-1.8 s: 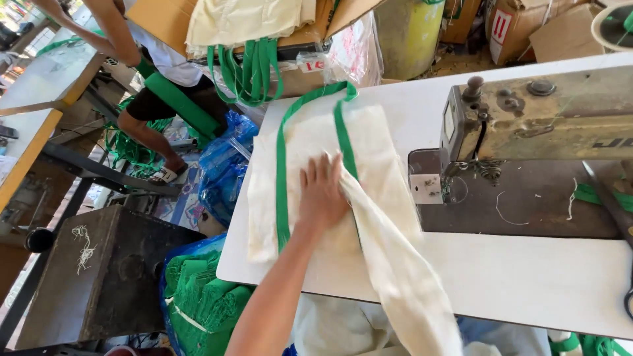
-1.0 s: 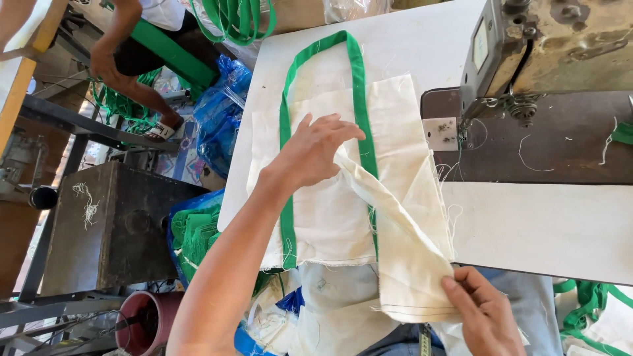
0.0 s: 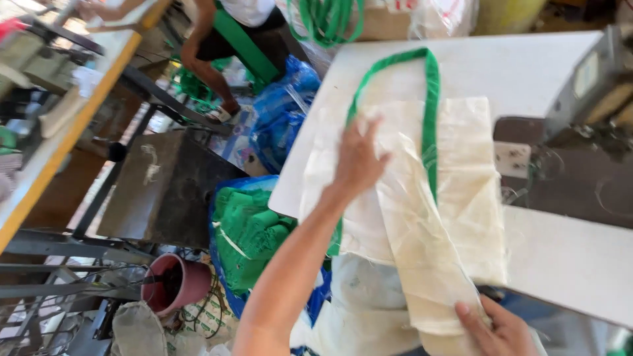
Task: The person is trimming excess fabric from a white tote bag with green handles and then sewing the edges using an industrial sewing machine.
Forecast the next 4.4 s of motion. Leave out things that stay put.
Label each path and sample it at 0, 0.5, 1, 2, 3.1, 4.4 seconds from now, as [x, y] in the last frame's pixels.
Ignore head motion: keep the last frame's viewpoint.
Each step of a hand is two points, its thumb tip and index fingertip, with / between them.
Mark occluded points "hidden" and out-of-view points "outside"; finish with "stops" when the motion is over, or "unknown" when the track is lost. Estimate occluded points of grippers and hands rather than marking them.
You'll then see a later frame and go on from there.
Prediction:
long white fabric strip: [420, 242] [428, 252] [421, 249] [467, 248] [500, 252] [460, 204]
left hand: [388, 151]/[374, 112] [406, 135]/[405, 136] [410, 141]/[404, 121] [421, 142]/[402, 114] [420, 175]/[430, 157] [467, 89]/[467, 99]
right hand: [458, 303]/[454, 306] [460, 303]/[447, 301] [440, 300]/[460, 255] [618, 299]/[600, 287] outside [495, 270]/[499, 254]

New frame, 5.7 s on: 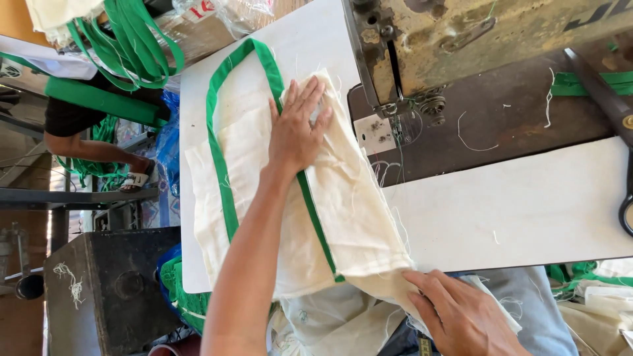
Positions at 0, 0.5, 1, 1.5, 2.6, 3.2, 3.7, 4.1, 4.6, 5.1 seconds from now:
white tote bag panel with green handle: [282, 203] [285, 256] [297, 249] [302, 244] [307, 245] [305, 243] [301, 239] [301, 227] [303, 225] [305, 222]
long white fabric strip: [354, 203] [380, 264] [385, 265] [388, 260] [396, 261] [394, 258] [389, 254] [385, 248] [389, 244] [391, 243]
left hand: [328, 109]/[325, 84] [364, 173]/[358, 137] [391, 200]/[388, 160] [397, 202]/[394, 161] [402, 201]/[394, 163] [401, 201]/[401, 160] [399, 201]/[401, 158] [395, 182]/[397, 142] [397, 177]/[396, 138] [400, 177]/[399, 139]
right hand: [415, 299]/[407, 273] [435, 172]/[441, 111] [408, 190]/[394, 158] [416, 191]/[407, 158] [419, 209]/[401, 158] [415, 208]/[403, 149] [415, 204]/[399, 150] [410, 188]/[395, 134] [407, 183]/[398, 131] [410, 193]/[404, 131]

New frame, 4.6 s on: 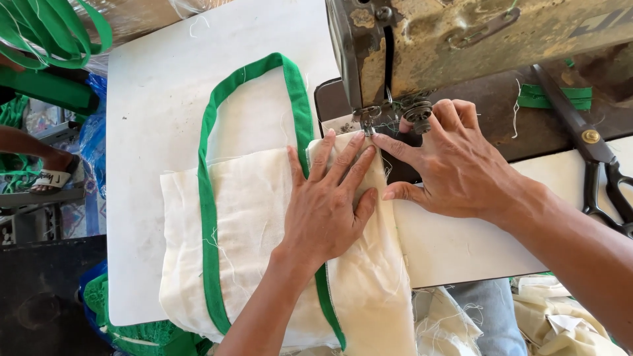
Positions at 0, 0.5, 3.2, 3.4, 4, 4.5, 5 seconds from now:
white tote bag panel with green handle: [269, 242] [271, 239] [269, 247] [271, 249] [270, 254] [278, 254] [269, 263]
long white fabric strip: [366, 262] [368, 261] [365, 260] [367, 264] [370, 278] [377, 293] [363, 267]
left hand: [375, 188]/[373, 145] [377, 188]/[377, 146] [372, 187]/[377, 150] [371, 185]/[377, 149] [371, 182]/[377, 148] [390, 230]/[379, 170] [198, 114]/[152, 48]

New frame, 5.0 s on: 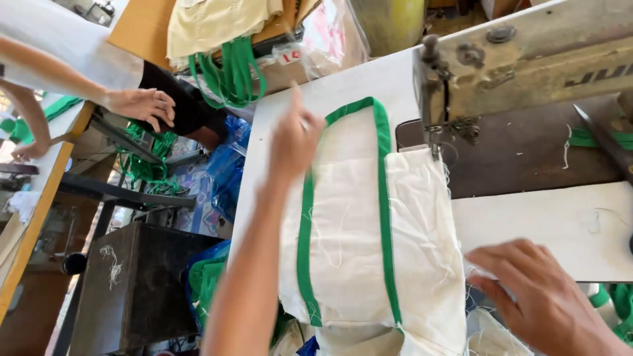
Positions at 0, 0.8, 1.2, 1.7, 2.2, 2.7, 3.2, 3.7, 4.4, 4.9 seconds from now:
long white fabric strip: [427, 262] [427, 262] [427, 262] [424, 248] [419, 259] [416, 260] [421, 262] [425, 261] [420, 259] [424, 265]

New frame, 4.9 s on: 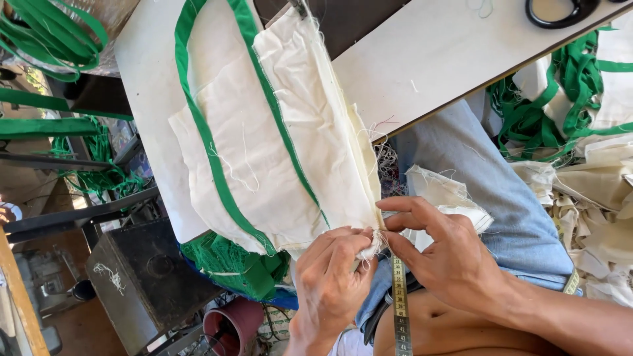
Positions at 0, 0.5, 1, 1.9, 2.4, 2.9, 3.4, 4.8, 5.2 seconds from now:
white tote bag panel with green handle: [262, 150] [260, 157] [251, 165] [246, 161] [237, 166] [246, 164] [249, 163] [240, 128] [240, 114]
long white fabric strip: [331, 143] [322, 145] [323, 154] [316, 150] [308, 155] [323, 158] [333, 156] [325, 115] [328, 106]
left hand: [371, 235]/[368, 241] [356, 242]/[353, 243] [360, 241]/[354, 271] [342, 248]/[326, 284] [316, 249]/[302, 282] [357, 234]/[345, 262] [322, 145]/[334, 121] [301, 62]/[302, 38] [295, 45]/[297, 23]
right hand: [391, 236]/[385, 203] [395, 219]/[372, 183] [364, 128]/[347, 121] [358, 127]/[334, 129] [326, 120]/[321, 130] [329, 122]/[325, 123] [330, 114]/[328, 122] [318, 62]/[321, 75] [341, 38]/[315, 56]

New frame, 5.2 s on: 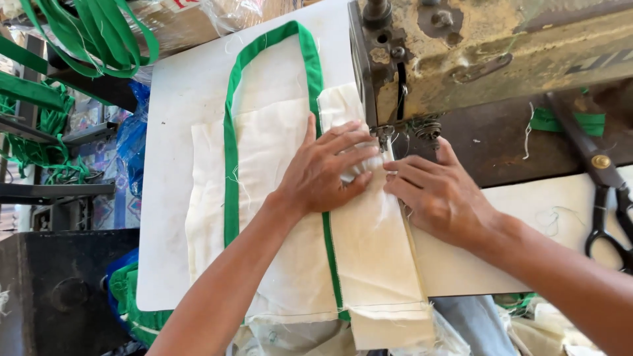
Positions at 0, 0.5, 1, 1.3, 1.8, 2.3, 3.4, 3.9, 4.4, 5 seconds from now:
white tote bag panel with green handle: [287, 208] [277, 183] [282, 186] [287, 192] [287, 188] [291, 184] [291, 183] [286, 180] [283, 180] [278, 170]
long white fabric strip: [371, 227] [358, 213] [361, 226] [362, 227] [362, 223] [366, 221] [366, 221] [365, 218] [363, 215] [358, 203]
left hand: [372, 174]/[379, 155] [363, 168]/[377, 156] [373, 206]/[381, 184] [375, 216]/[383, 185] [376, 220]/[387, 184] [376, 219]/[387, 182] [377, 220]/[387, 182] [377, 219]/[388, 178] [377, 220]/[387, 180] [377, 211]/[384, 170]
right hand: [415, 186]/[389, 193] [411, 166]/[385, 170] [385, 173]/[391, 179] [401, 175]/[402, 181] [417, 174]/[423, 160] [407, 187]/[407, 168] [404, 191]/[400, 173] [402, 197]/[393, 164] [400, 201]/[395, 169] [398, 195]/[390, 159]

